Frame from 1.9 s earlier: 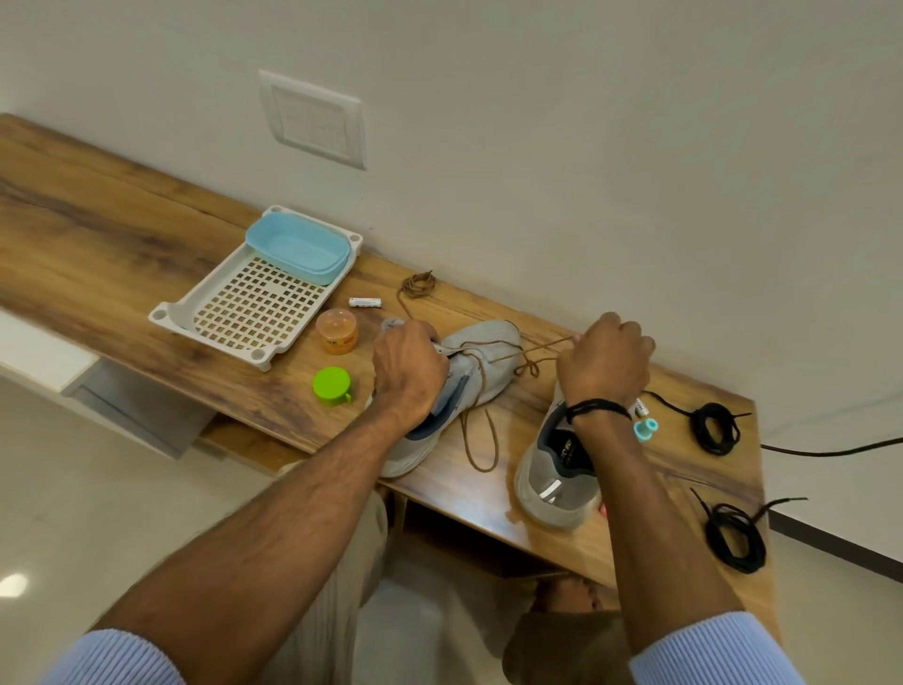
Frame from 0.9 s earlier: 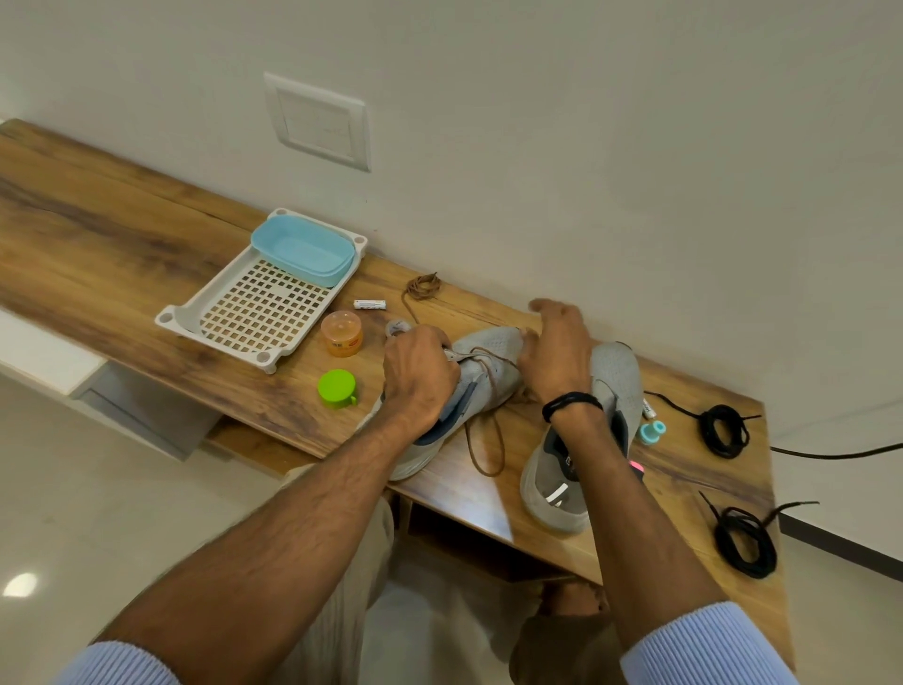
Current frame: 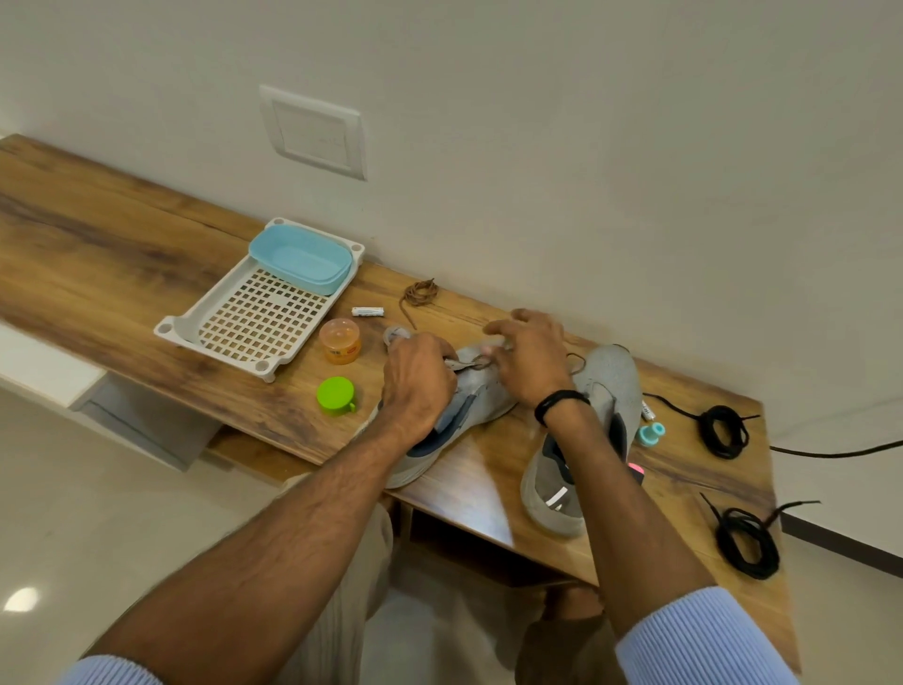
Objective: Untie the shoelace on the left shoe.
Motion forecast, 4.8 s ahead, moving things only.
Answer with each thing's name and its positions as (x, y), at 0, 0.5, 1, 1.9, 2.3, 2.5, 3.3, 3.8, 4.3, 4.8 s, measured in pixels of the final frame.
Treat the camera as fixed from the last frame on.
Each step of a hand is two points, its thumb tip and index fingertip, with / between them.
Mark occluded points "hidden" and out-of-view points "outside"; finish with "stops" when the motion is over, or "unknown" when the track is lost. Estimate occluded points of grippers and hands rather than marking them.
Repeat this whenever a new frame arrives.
grey sneaker: (454, 405) (457, 405) (459, 407) (475, 414) (481, 398) (478, 395) (476, 405) stops
brown shoelace: (483, 363) (535, 332) (483, 368) (523, 304) (550, 358) (556, 356) (549, 361) (551, 362) (519, 346) (509, 320)
left hand: (440, 368)/(453, 359) (441, 368)/(457, 354) (461, 369)/(467, 358) (467, 371)/(483, 373) (471, 353)/(478, 340) (472, 357)/(480, 354) (514, 306)/(522, 334) (535, 301)/(554, 335) (495, 297)/(509, 281) (499, 299)/(520, 279)
right hand: (488, 348)/(487, 330) (574, 299)/(581, 299) (488, 352)/(502, 359) (533, 282)/(525, 296) (568, 295)/(554, 288) (614, 291)/(601, 272) (553, 314)/(554, 311) (546, 302)/(547, 300) (516, 332)/(512, 346) (516, 326)/(513, 348)

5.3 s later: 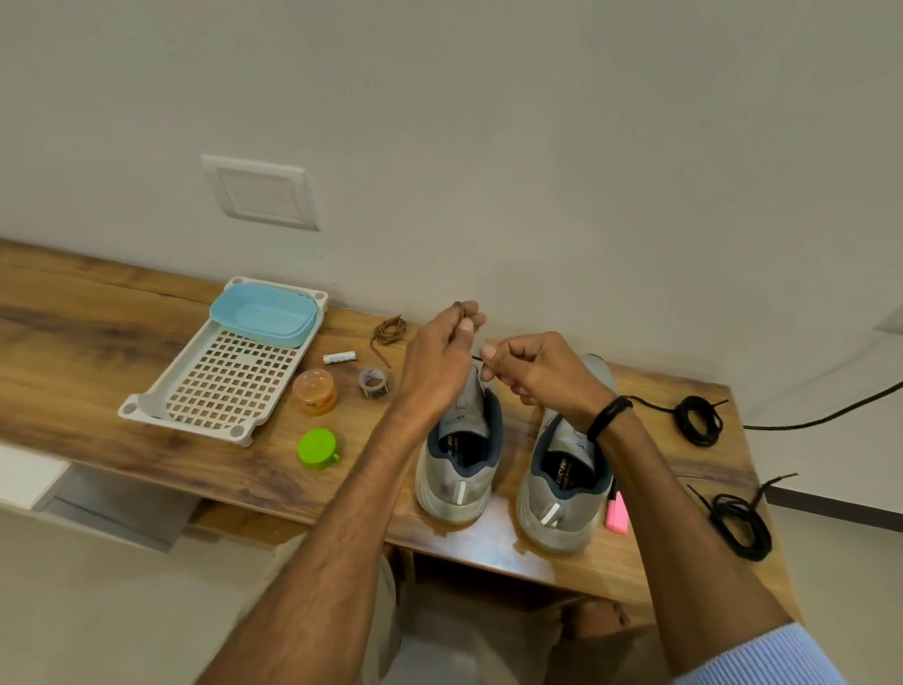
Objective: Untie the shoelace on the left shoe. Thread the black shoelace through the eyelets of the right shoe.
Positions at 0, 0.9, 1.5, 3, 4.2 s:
brown shoelace: (473, 346) (475, 342) (474, 345) (436, 319) (357, 283)
left hand: (471, 327)/(490, 331) (469, 328)/(491, 342) (469, 339)/(467, 354) (387, 321)/(375, 319) (300, 264)/(292, 273)
right hand: (488, 341)/(488, 374) (474, 356)/(476, 383) (488, 339)/(480, 336) (450, 310)/(445, 318) (355, 290)/(356, 297)

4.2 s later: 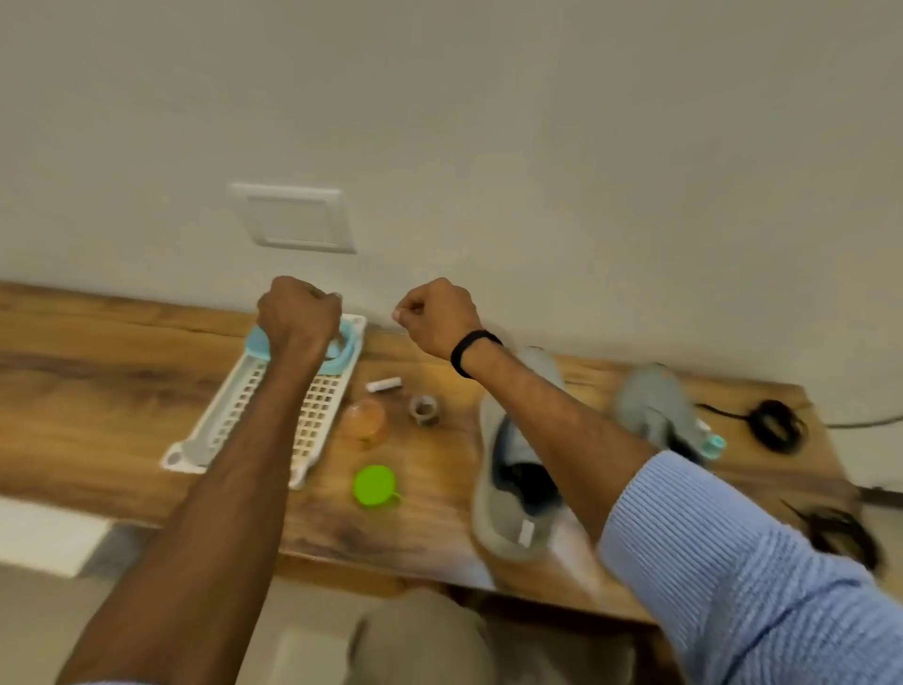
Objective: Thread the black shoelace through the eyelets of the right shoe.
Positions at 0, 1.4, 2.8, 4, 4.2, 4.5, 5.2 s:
brown shoelace: (412, 308) (333, 344) stops
black shoelace: (838, 537) (770, 431) (665, 341) (681, 313) (714, 330) (669, 362) (685, 338)
left hand: (344, 291)/(335, 301) (836, 449)/(821, 438) (569, 292)/(568, 318) (634, 295)/(637, 338) (600, 272)/(583, 342) (690, 311)/(681, 363) (629, 329)/(617, 365)
right hand: (406, 315)/(406, 321) (832, 375)/(827, 371) (856, 351)/(820, 364) (773, 344)/(755, 349) (855, 378)/(851, 361) (665, 379)/(655, 395) (771, 353)/(776, 335)

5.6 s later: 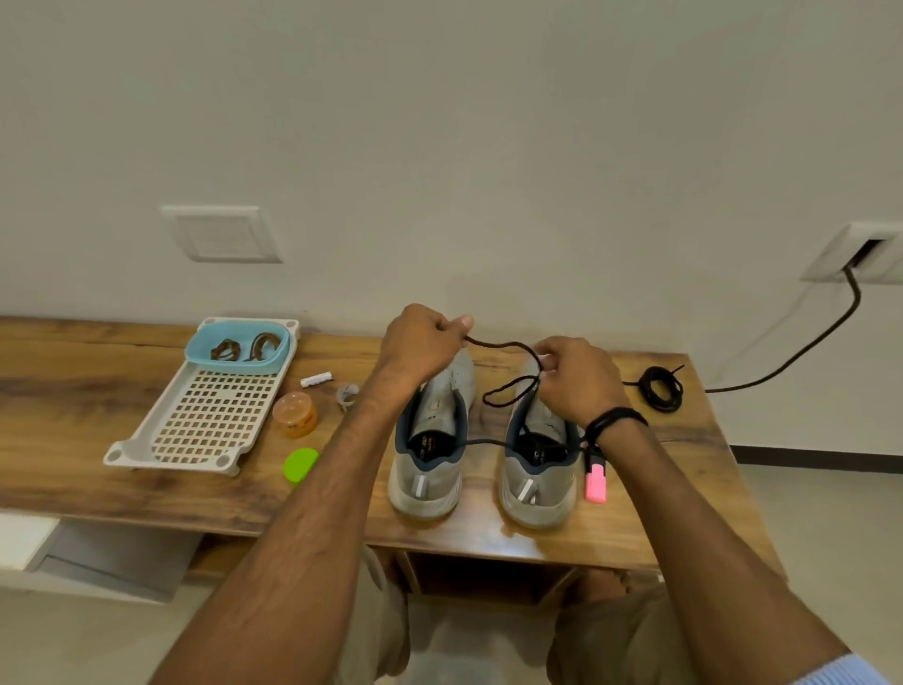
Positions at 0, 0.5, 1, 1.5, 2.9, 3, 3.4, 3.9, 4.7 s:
black shoelace: (511, 353) (486, 407) (492, 421) (486, 429) (484, 431) (485, 432) (487, 440) (489, 431) (498, 438)
left hand: (465, 315)/(449, 348) (453, 318)/(454, 343) (429, 338)/(426, 330) (448, 371)/(447, 372) (457, 395)/(456, 395) (455, 393)/(458, 390) (453, 384)/(463, 381) (461, 377)/(463, 377) (443, 372)/(455, 373)
right hand: (539, 380)/(531, 346) (456, 334)/(450, 339) (432, 341)/(432, 336) (476, 366)/(478, 371) (478, 375)/(471, 379) (478, 372)/(470, 376) (483, 369)/(476, 374) (478, 371)/(471, 371) (477, 375)/(471, 377)

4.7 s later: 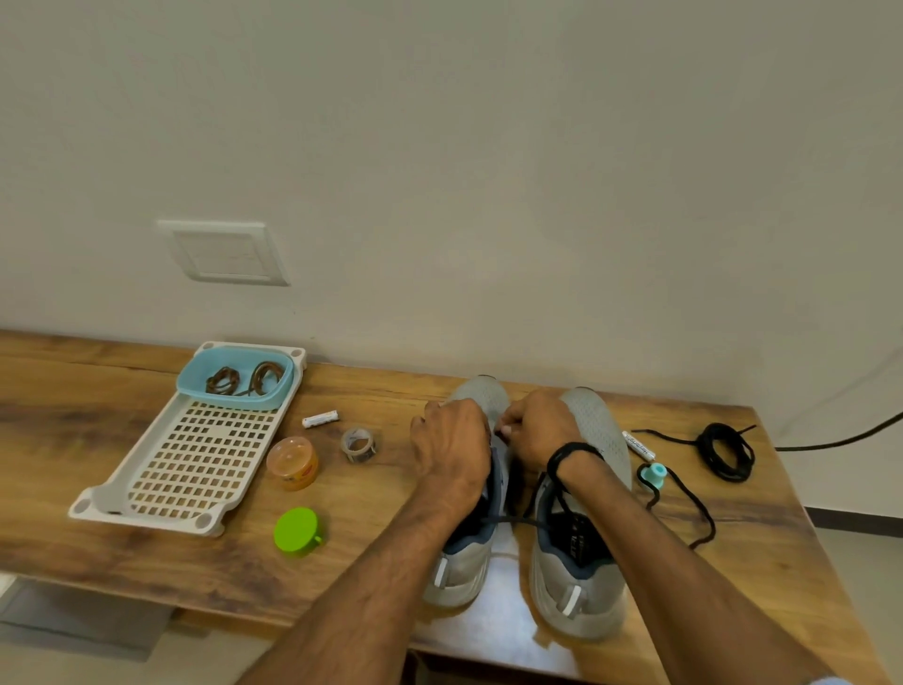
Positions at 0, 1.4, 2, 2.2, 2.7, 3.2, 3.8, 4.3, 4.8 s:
grey sneaker: (467, 491) (460, 476) (457, 482) (457, 475) (457, 468) (456, 474) (459, 475) (459, 479) (463, 473)
black shoelace: (529, 501) (551, 419) (547, 417) (557, 419) (552, 404) (545, 410) (522, 414) (551, 431) (552, 412)
left hand: (468, 423)/(480, 423) (481, 425)/(467, 434) (475, 416)/(467, 420) (467, 426)/(451, 438) (417, 383)/(415, 409) (470, 431)/(460, 437) (480, 403)/(448, 423) (481, 437)/(453, 439) (494, 476)/(485, 484)
right hand: (506, 426)/(499, 427) (505, 433)/(502, 439) (508, 436)/(499, 447) (511, 428)/(504, 439) (506, 419)/(501, 425) (504, 427)/(494, 435) (504, 424)/(498, 425) (502, 427)/(498, 434) (489, 425)/(496, 442)

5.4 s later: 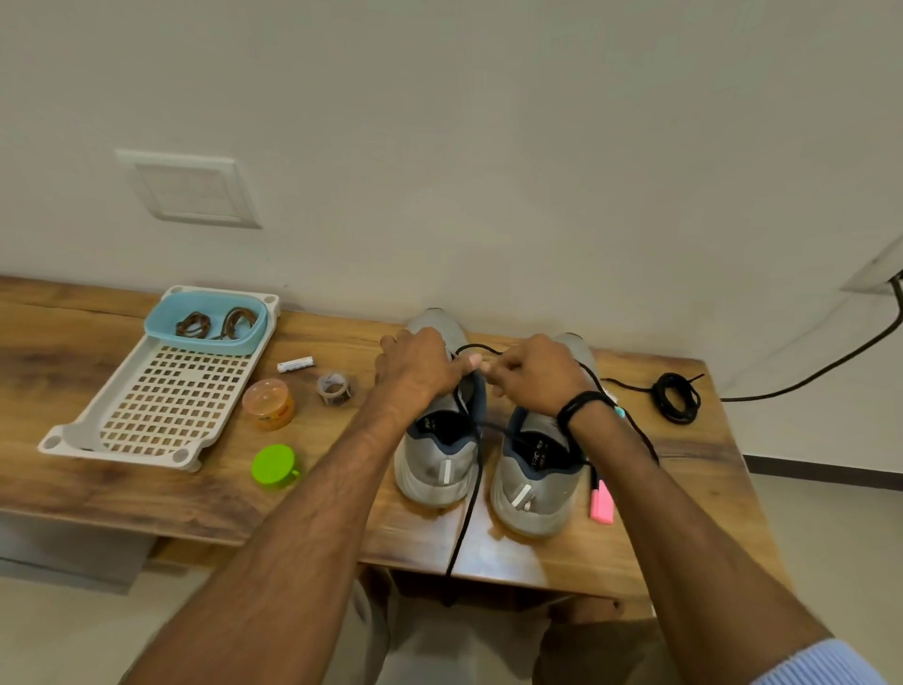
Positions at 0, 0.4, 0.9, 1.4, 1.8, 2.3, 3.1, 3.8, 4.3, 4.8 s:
black shoelace: (487, 350) (499, 351) (493, 351) (472, 357) (484, 367) (554, 366) (505, 369) (502, 376) (545, 349) (547, 348)
left hand: (480, 349)/(436, 378) (452, 367)/(429, 364) (449, 373)/(430, 364) (438, 394)/(415, 395) (431, 402)/(433, 376) (425, 384)/(411, 346) (421, 387)/(419, 364) (441, 367)/(428, 356) (432, 362)/(429, 359) (440, 357)/(432, 352)
right hand: (478, 362)/(498, 390) (459, 391)/(490, 404) (461, 380)/(484, 390) (472, 373)/(486, 384) (465, 417)/(500, 416) (575, 255)/(557, 254) (466, 306)/(471, 314) (472, 347)/(458, 351) (462, 350)/(448, 349) (449, 352)/(440, 352)

